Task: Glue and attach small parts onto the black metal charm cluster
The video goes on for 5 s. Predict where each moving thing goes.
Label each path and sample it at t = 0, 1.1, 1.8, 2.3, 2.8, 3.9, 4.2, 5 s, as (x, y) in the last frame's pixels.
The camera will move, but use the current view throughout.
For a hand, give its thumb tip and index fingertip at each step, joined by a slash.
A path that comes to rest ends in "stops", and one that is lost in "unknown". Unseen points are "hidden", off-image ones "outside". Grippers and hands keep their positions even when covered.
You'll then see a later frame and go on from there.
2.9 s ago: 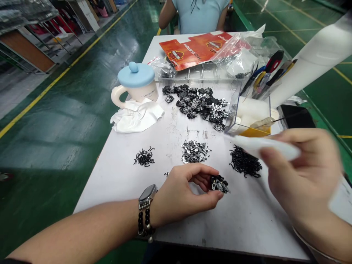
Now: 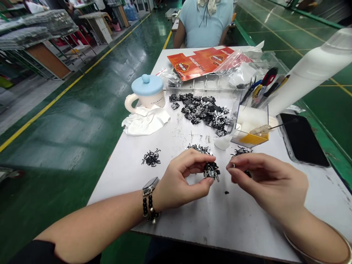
black metal charm cluster: (211, 171) (214, 173) (215, 175) (216, 175) (215, 176) (215, 177) (215, 178) (213, 175)
small silver metal part: (233, 166) (220, 171) (220, 175) (219, 177) hidden hidden hidden hidden
left hand: (211, 182)/(219, 160) (219, 188)/(215, 165) (220, 191)/(215, 166) (220, 191)/(216, 167) (220, 192)/(218, 168) stops
right hand: (230, 169)/(232, 167) (220, 175)/(220, 170) (220, 176)/(218, 176) (219, 176)/(220, 177) (219, 176)/(219, 180) (220, 176)/(221, 183) (219, 179)/(222, 185) (223, 182)/(218, 184)

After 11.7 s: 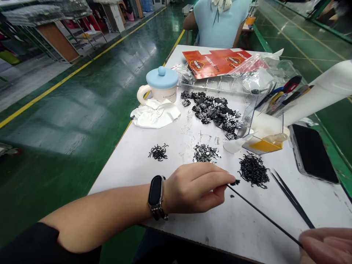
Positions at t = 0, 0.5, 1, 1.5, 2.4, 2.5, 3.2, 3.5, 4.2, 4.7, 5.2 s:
thin black applicator stick: hidden hidden (303, 127) (296, 133) stops
left hand: (221, 182)/(236, 181) (222, 182)/(238, 181) (222, 180)/(240, 179) (222, 181)/(239, 178) (223, 187)/(239, 186) (224, 188)/(239, 187) (229, 186)/(227, 175) (228, 187)/(226, 175) (229, 185)/(225, 176) (232, 186)/(227, 174) (231, 185)/(229, 175)

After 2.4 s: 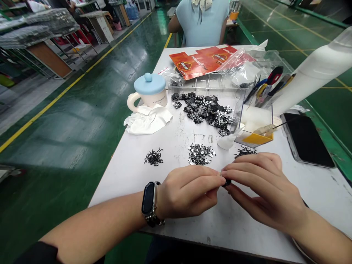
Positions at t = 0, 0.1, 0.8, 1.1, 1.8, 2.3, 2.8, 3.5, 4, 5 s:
black metal charm cluster: (227, 182) (226, 182) (221, 179) stops
left hand: (215, 186)/(227, 185) (215, 187)/(228, 185) (221, 185)/(219, 174) (221, 185)/(218, 174) (221, 184)/(218, 175) (224, 184)/(220, 172) (223, 183)/(221, 173) (224, 179)/(220, 170) (224, 181)/(220, 170) (221, 177)/(214, 163)
right hand: (230, 181)/(223, 177) (230, 181)/(223, 177) (227, 177)/(229, 182) (228, 176)/(231, 183) (227, 177)/(231, 184) (228, 176)/(234, 184) (227, 179)/(232, 186) (226, 188)/(222, 167) (227, 186)/(222, 171) (224, 185)/(221, 175)

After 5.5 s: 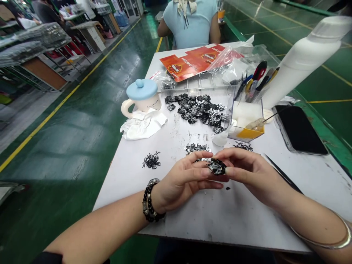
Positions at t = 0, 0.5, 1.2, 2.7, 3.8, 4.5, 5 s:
black metal charm cluster: (217, 167) (222, 204) (229, 242) (226, 202) (225, 208) (230, 219) (227, 221)
small black curved part: hidden hidden (157, 155) (233, 194) (230, 200) hidden hidden
left hand: (211, 171)/(214, 156) (216, 211)/(218, 186) (214, 250)/(228, 219) (222, 209)/(226, 188) (220, 217)/(228, 195) (224, 237)/(223, 212) (228, 231)/(227, 209)
right hand: (222, 169)/(216, 160) (228, 156)/(215, 151) (156, 153)/(159, 150) (240, 194)/(237, 201) (236, 197)/(236, 202) (233, 222)/(223, 217) (232, 217)/(232, 214)

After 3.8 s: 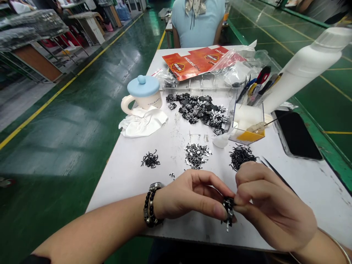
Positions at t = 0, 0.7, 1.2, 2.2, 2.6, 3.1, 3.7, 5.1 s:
black metal charm cluster: (228, 210) (232, 221) (230, 223) (229, 221) (229, 211) (229, 211) (229, 206) (229, 207)
left hand: (224, 219)/(231, 197) (226, 239)/(225, 214) (231, 233)/(229, 211) (233, 220)/(231, 211) (225, 200)/(231, 208) (225, 200)/(234, 206) (225, 196)/(234, 206) (227, 211)/(234, 195)
right hand: (238, 199)/(240, 204) (236, 225)/(225, 219) (235, 220)/(234, 216) (234, 210)/(236, 215) (237, 202)/(232, 198) (239, 203)/(233, 197) (237, 198)/(231, 193) (235, 198)/(238, 199)

